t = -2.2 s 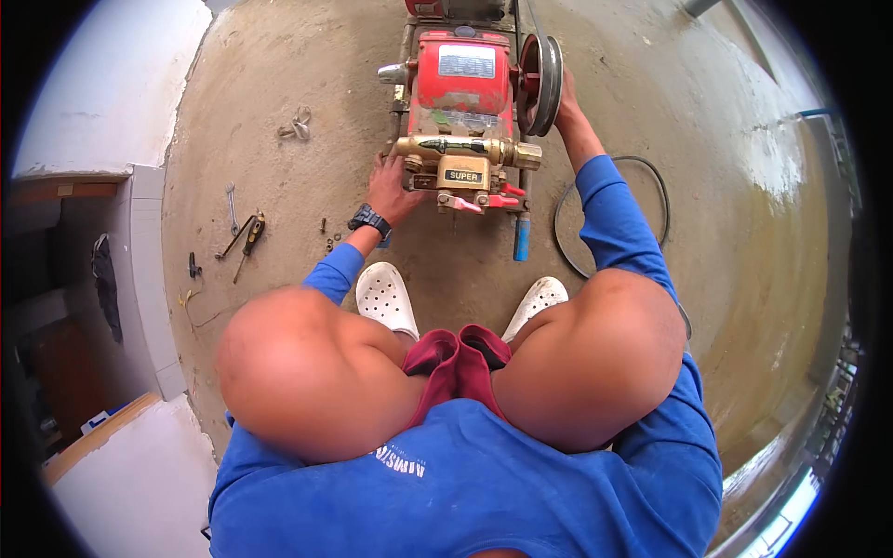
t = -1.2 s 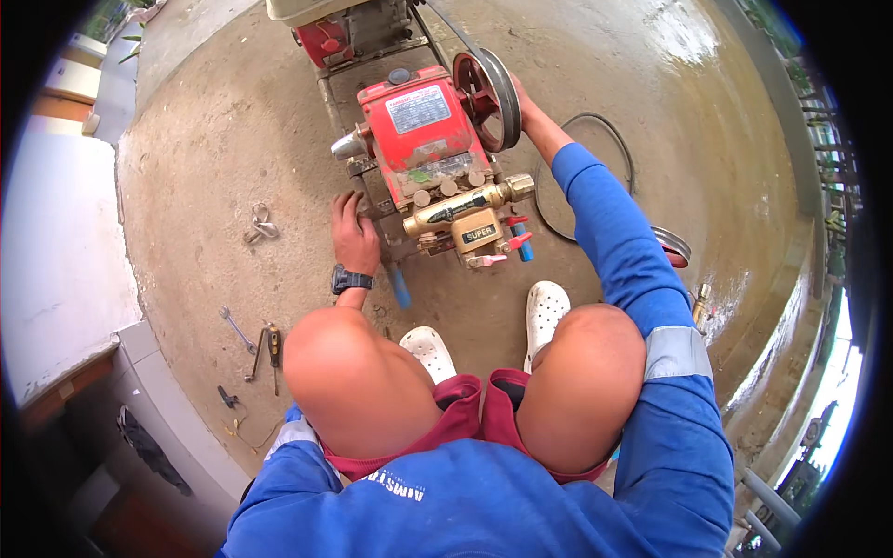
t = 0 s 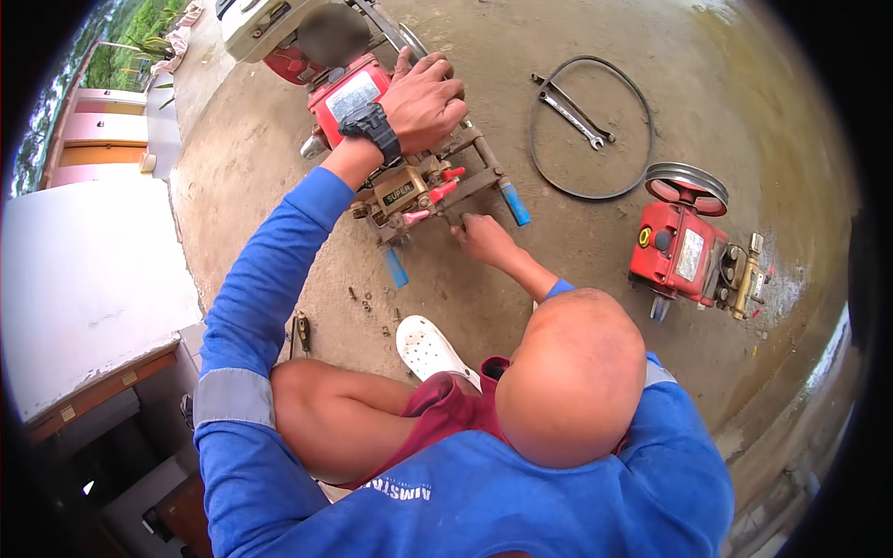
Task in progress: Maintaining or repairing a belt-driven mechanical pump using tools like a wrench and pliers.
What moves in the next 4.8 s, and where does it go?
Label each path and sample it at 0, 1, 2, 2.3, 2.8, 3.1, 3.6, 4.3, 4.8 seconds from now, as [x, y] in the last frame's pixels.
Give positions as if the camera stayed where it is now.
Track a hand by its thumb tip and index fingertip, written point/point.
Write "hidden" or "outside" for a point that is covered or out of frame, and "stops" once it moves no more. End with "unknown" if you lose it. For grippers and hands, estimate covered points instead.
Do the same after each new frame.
L-shaped metal adjusting crank: [452, 226] [431, 254] [452, 222] [463, 221] hidden hidden hidden hidden [438, 227]
left hand: [455, 99]/[453, 91] [454, 106]/[449, 98] [458, 117]/[453, 108] [458, 109]/[447, 103] [459, 108]/[456, 96] [456, 107]/[451, 94] [456, 107]/[447, 95] [454, 104]/[446, 90] [448, 98]/[441, 87]
right hand: [455, 225]/[468, 229] [421, 234]/[428, 244] [456, 214]/[462, 220] [465, 232]/[462, 239] [430, 238]/[434, 245] [435, 223]/[443, 239] [454, 224]/[460, 235] [440, 222]/[448, 234] [435, 231]/[443, 243]

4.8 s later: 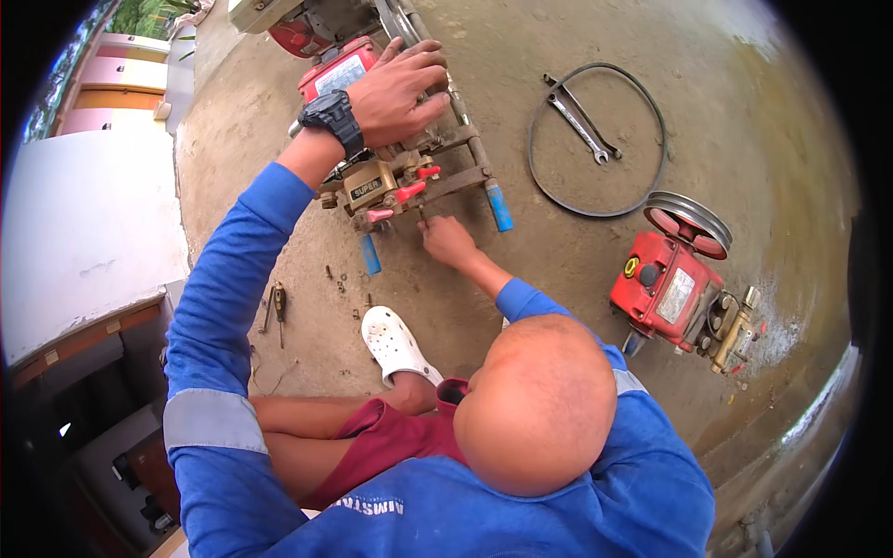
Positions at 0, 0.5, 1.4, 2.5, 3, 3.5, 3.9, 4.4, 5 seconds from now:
red pump with brass head and pulley: [346, 95] [363, 116] [374, 115] stops
left hand: [440, 91]/[437, 78] [291, 107]/[306, 110] [300, 107]/[312, 104] stops
right hand: [421, 221]/[429, 234] [404, 230]/[418, 239] [413, 227]/[417, 242] [411, 223]/[415, 241] [440, 216]/[443, 226] [425, 222]/[427, 238] [447, 213]/[452, 229] [402, 231]/[409, 247] [431, 221]/[430, 233]

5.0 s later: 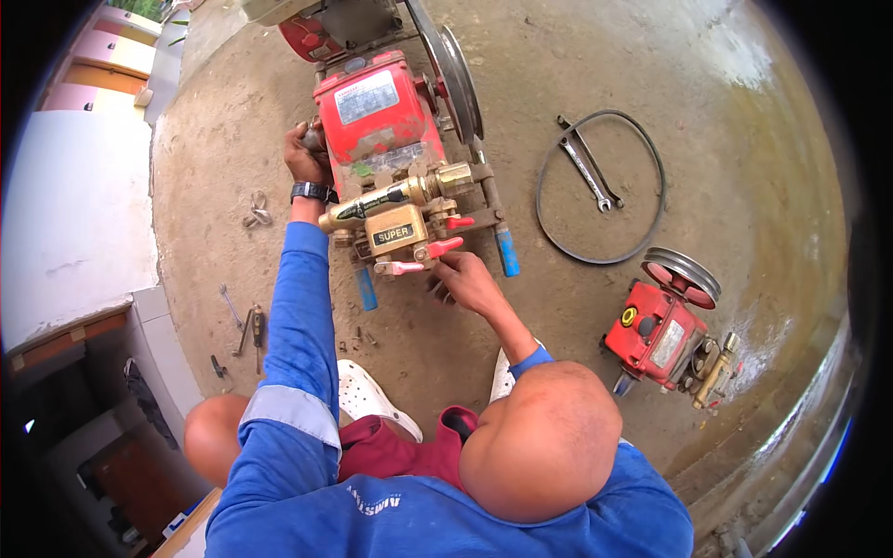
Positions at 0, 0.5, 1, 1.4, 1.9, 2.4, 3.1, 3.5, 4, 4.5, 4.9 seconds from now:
red pump with brass head and pulley: [377, 137] [377, 137] [377, 135] [408, 124] [410, 133] [399, 125] [384, 133] [379, 136] [373, 138] stops
left hand: [297, 123]/[310, 120] [297, 123]/[312, 119] [299, 123]/[314, 119] [318, 112]/[336, 101] [318, 122]/[343, 103] [307, 117]/[318, 109] [302, 118]/[315, 117] [299, 120]/[312, 119] stops
right hand: [435, 259]/[430, 270] [442, 259]/[441, 274] [443, 272]/[456, 283] [497, 23]/[482, 36] [468, 24]/[457, 50] [519, 197]/[517, 213] [420, 242]/[430, 252] [421, 236]/[409, 254] [415, 264]/[436, 256] [448, 246]/[431, 249] [446, 244]/[440, 248]

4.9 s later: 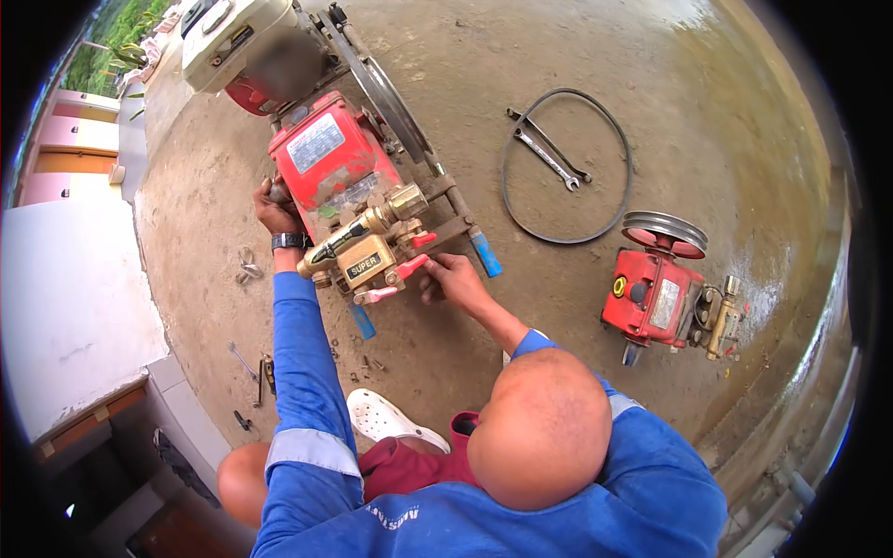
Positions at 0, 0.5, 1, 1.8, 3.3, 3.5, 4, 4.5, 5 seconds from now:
right hand: [427, 259]/[422, 265] [431, 270]/[437, 270] [416, 268]/[420, 271] [408, 277]/[420, 277] [387, 277]/[388, 290] [427, 247]/[442, 257] [417, 135]/[401, 111] [430, 148]/[425, 122] [431, 210]/[428, 175]

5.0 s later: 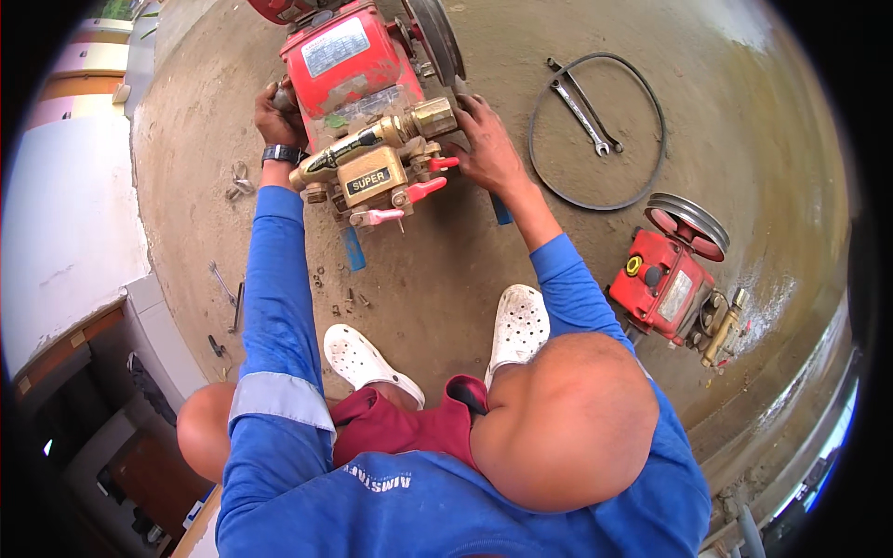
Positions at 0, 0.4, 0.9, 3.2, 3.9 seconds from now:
red pump with brass head and pulley: [347, 89] [363, 79] [347, 75] [409, 73] [333, 98]
left hand: [268, 85]/[285, 79] [272, 74]/[292, 70] [264, 73]/[283, 69] [291, 74]/[311, 77] [254, 86]/[276, 82]
right hand: [448, 143]/[451, 106] [455, 142]/[449, 104] [439, 136]/[439, 100] [476, 146]/[473, 117] [582, 117]/[588, 118]

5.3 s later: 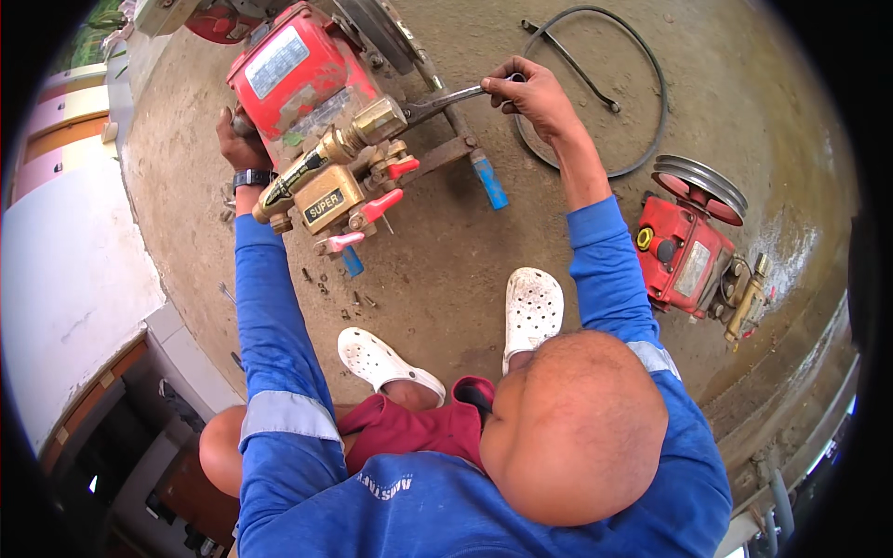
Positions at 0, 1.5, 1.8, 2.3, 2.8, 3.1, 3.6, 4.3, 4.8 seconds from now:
silver combination wrench: [458, 96] [435, 78] [442, 84] [431, 166] [459, 87] [437, 72] [441, 118] [459, 100] [441, 72]
right hand: [488, 78]/[492, 79] [448, 71]/[451, 68] [451, 67]/[457, 68] [432, 169]/[449, 169] [476, 72]/[478, 73] [450, 61]/[451, 61] [464, 113]/[465, 112] [481, 89]/[478, 89] [456, 59]/[452, 61]

